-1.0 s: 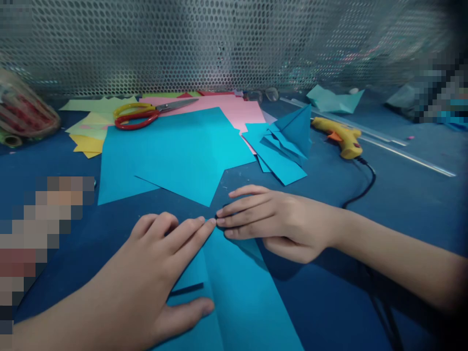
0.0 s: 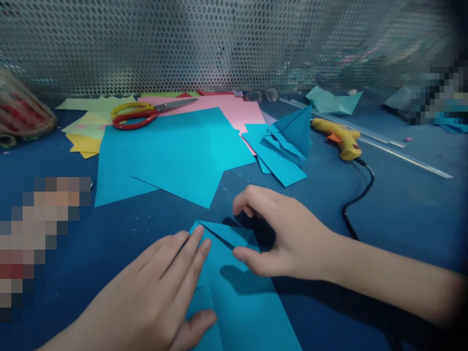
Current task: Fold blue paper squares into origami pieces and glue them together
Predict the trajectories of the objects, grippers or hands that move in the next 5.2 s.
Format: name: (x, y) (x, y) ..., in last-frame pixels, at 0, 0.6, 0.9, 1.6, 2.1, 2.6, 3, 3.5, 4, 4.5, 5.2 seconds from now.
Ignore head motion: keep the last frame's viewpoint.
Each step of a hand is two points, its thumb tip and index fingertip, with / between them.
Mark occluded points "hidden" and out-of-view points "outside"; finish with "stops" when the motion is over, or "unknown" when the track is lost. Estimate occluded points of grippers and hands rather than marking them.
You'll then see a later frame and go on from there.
partly folded blue paper square: (230, 297) (226, 298) (225, 299) (224, 297) (224, 297) (224, 297) (224, 296) (241, 292) (244, 194) (214, 220) (196, 219)
left hand: (214, 300)/(208, 250) (212, 301)/(208, 249) (212, 296)/(208, 242) (210, 298)/(208, 252) (212, 300)/(208, 243) (203, 294)/(208, 237) (201, 291)/(210, 235) (217, 339)/(203, 240) (189, 290)/(215, 262) (175, 281)/(204, 247) (166, 294)/(201, 271)
right hand: (233, 247)/(239, 226) (239, 254)/(211, 250) (229, 272)/(208, 253) (234, 283)/(207, 252) (238, 286)/(214, 262) (238, 280)/(213, 260) (254, 293)/(247, 294) (239, 267)/(214, 214) (255, 224)/(244, 230) (225, 246)/(222, 213) (251, 230)/(229, 242)

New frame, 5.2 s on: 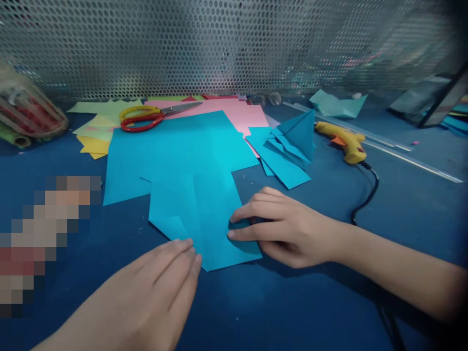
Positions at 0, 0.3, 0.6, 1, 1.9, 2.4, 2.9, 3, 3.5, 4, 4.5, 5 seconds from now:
left hand: (171, 292)/(205, 270) (180, 298)/(207, 279) (198, 294)/(216, 279) (206, 301)/(226, 276) (194, 292)/(215, 275) (194, 295)/(212, 281) (212, 299)/(222, 285) (213, 304)/(228, 285) (205, 328)/(226, 294) (209, 329)/(227, 294) (211, 330)/(227, 291) (173, 282)/(208, 268)
right hand: (255, 231)/(233, 242) (254, 248)/(236, 253) (247, 247)/(248, 249) (231, 229)/(244, 236) (232, 228)/(247, 234) (232, 226)/(246, 235) (233, 225)/(247, 234) (234, 225)/(246, 229) (239, 249)/(226, 253) (257, 234)/(243, 244) (239, 247)/(233, 232) (239, 236)/(228, 232)

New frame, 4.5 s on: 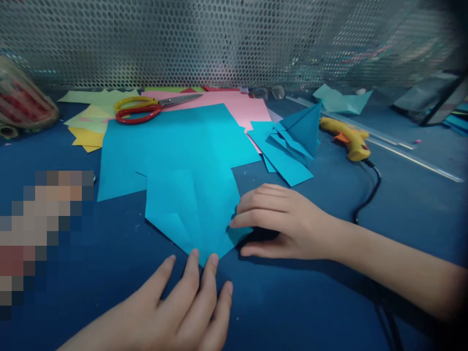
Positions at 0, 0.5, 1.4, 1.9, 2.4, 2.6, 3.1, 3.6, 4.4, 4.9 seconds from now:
partly folded blue paper square: (195, 212) (195, 211) (204, 215) (204, 216) (204, 216) (206, 216) (209, 217) (206, 213) (203, 246) (201, 253)
left hand: (211, 332)/(227, 290) (171, 284)/(208, 267) (200, 297)/(216, 287) (198, 311)/(228, 297) (193, 304)/(234, 296) (213, 325)/(227, 286) (222, 338)/(233, 274) (205, 345)/(236, 267) (226, 323)/(241, 309) unknown
right hand: (240, 246)/(234, 230) (241, 235)/(228, 230) (230, 237)/(230, 231) (240, 263)/(224, 250) (244, 270)/(225, 258) (252, 253)/(240, 257) (247, 224)/(260, 222) (226, 237)/(224, 182) (237, 215)/(227, 182) (226, 261)/(217, 191)

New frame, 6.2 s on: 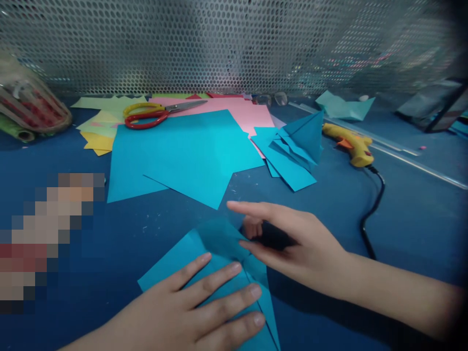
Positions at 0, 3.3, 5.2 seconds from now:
partly folded blue paper square: (211, 274) (215, 294) (215, 297)
right hand: (248, 235)/(223, 209) (245, 269)/(211, 255) (246, 272)/(211, 259)

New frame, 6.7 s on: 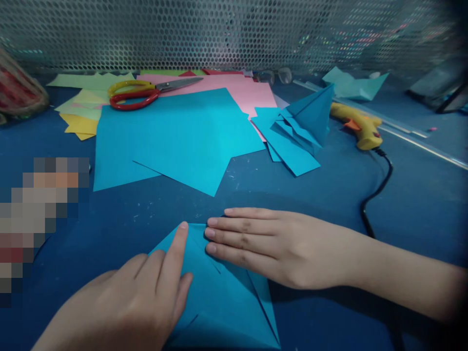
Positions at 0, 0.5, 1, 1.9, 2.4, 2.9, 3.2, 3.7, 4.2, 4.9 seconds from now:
partly folded blue paper square: (211, 287) (211, 287) (212, 287) (214, 288) (214, 289) (215, 287) (215, 287) (216, 288) (216, 288) (220, 293)
left hand: (177, 270)/(186, 227) (181, 273)/(191, 227) (198, 283)/(200, 235) (177, 280)/(202, 249) (177, 279)/(204, 250) (179, 280)/(203, 250) (179, 278)/(203, 250) (180, 284)/(202, 253) (189, 271)/(206, 243) (182, 266)/(212, 259)
right hand: (245, 264)/(206, 247) (244, 263)/(207, 248) (246, 264)/(205, 248) (250, 249)/(225, 238) (256, 250)/(243, 235) (252, 251)/(234, 228) (258, 247)/(240, 235) (255, 244)/(237, 234) (252, 238)/(230, 232) (263, 247)/(241, 235)

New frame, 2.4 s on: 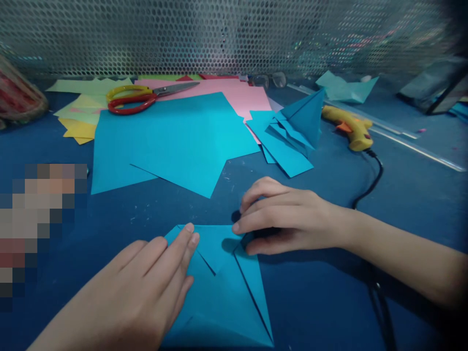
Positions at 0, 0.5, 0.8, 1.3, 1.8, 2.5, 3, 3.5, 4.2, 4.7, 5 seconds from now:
partly folded blue paper square: (209, 289) (210, 287) (210, 286) (212, 288) (211, 288) (215, 292) (221, 227) (214, 233) (213, 241) (215, 244) (217, 246)
left hand: (173, 280)/(200, 251) (175, 281)/(200, 251) (175, 279)/(200, 251) (177, 285)/(199, 254) (185, 272)/(202, 244) (178, 266)/(208, 259) (171, 239)/(203, 210) (164, 250)/(199, 232) (159, 292)/(208, 281) (165, 301)/(213, 295) (171, 296)/(208, 298)
right hand: (250, 250)/(237, 235) (246, 251)/(229, 228) (251, 247)/(234, 235) (249, 244)/(232, 235) (246, 239)/(225, 233) (255, 246)/(235, 236) (261, 298)/(257, 301) (257, 320)/(247, 286) (271, 269)/(243, 262) (261, 281)/(251, 257) (273, 283)/(254, 259)

